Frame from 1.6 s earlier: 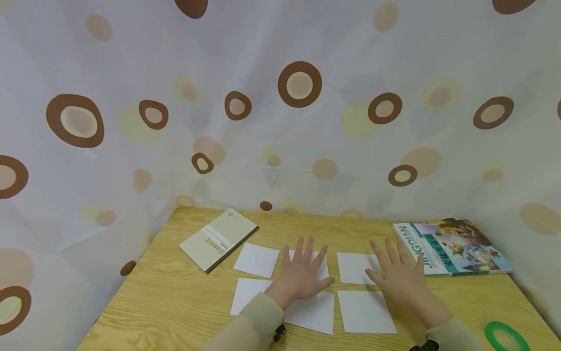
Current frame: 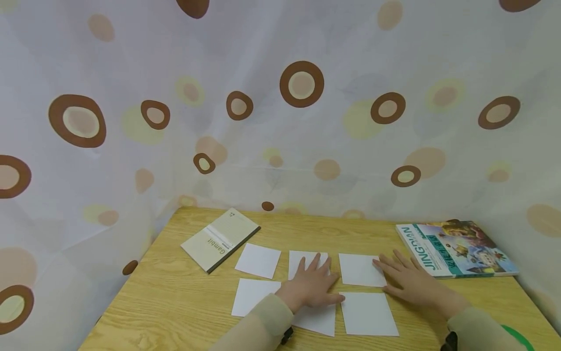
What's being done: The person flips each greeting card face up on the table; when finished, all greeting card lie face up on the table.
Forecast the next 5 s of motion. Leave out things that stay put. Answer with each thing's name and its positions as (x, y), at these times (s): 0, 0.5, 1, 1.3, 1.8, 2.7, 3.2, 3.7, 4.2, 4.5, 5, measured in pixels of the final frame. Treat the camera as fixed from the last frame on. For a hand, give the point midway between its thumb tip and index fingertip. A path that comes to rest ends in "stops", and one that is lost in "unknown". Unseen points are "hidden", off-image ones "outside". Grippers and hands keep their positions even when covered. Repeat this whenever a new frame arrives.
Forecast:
greeting card with red blossoms: (362, 270) (362, 270) (362, 270) (363, 270) (364, 269) (364, 263) (363, 260) (365, 257) (365, 255) stops
left hand: (347, 282) (348, 284) (350, 284) (350, 283) (350, 280) (348, 275) (348, 273) (349, 268) (351, 264) (353, 260) (349, 253)

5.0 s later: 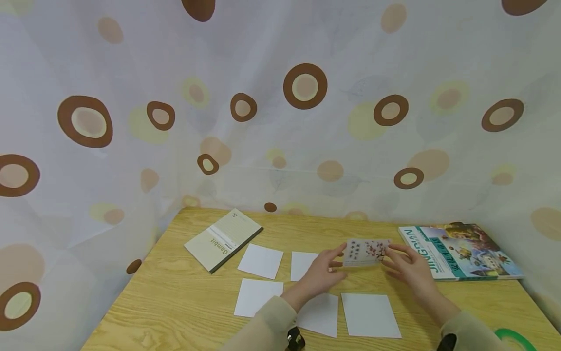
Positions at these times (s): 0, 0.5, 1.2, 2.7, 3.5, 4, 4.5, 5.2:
greeting card with red blossoms: (366, 253) (366, 251) (366, 258) (365, 264) stops
left hand: (351, 254) (350, 245) (349, 248) (349, 259) (350, 260) (344, 261) (342, 271) (339, 278)
right hand: (389, 244) (389, 245) (389, 252) (385, 255) (384, 256) (386, 257) (385, 273) (383, 306)

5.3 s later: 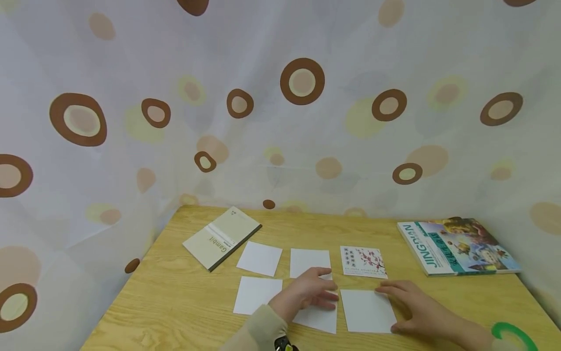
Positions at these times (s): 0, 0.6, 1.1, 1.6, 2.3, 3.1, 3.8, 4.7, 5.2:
greeting card with red blossoms: (369, 311) (370, 311) (373, 312) (374, 310) (374, 308) (373, 300) (374, 291) (378, 287) (379, 288)
left hand: (338, 275) (342, 279) (344, 280) (351, 283) (350, 286) (353, 287) stops
right hand: (382, 303) (383, 311) (383, 312) (382, 313) (385, 312) (390, 296) (398, 282) (398, 268) (398, 266)

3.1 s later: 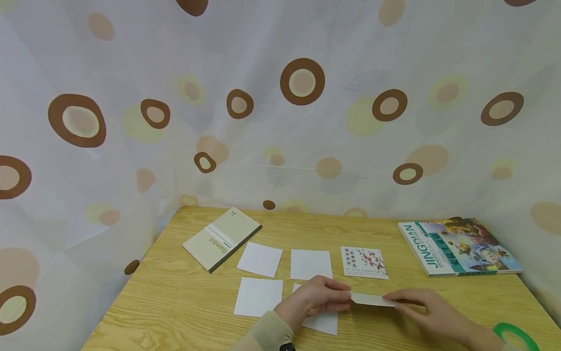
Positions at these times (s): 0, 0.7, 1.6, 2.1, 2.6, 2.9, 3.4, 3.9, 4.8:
greeting card with red blossoms: (374, 300) (375, 292) (379, 288) (380, 288) (381, 290) (380, 292) (379, 294) (380, 294) (378, 301)
right hand: (391, 297) (399, 283) (399, 269) (399, 267) (394, 268) (392, 268) (390, 271) (389, 272) (388, 278)

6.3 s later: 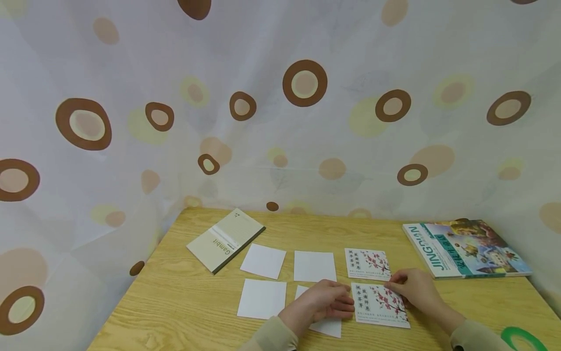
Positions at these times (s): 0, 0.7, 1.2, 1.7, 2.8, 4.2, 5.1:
left hand: (354, 286) (349, 282) (322, 265) (302, 254) (295, 254) stops
right hand: (390, 282) (390, 282) (387, 275) (365, 258) (336, 270) (334, 270) (335, 260)

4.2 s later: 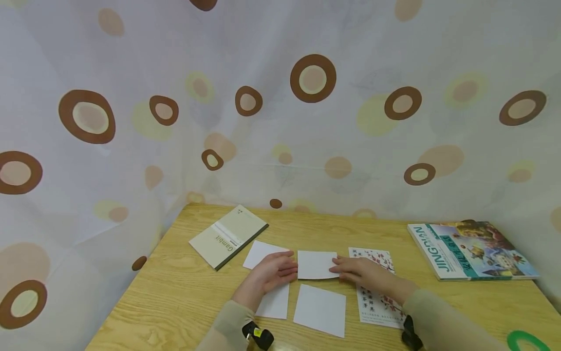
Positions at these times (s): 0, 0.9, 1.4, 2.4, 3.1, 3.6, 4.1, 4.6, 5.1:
greeting card with red blossoms: (318, 264) (317, 261) (318, 256) (321, 252) (324, 255) stops
right hand: (338, 269) (339, 260) (342, 251) (346, 239) (347, 236) (347, 236) (348, 238) (348, 243) (348, 245)

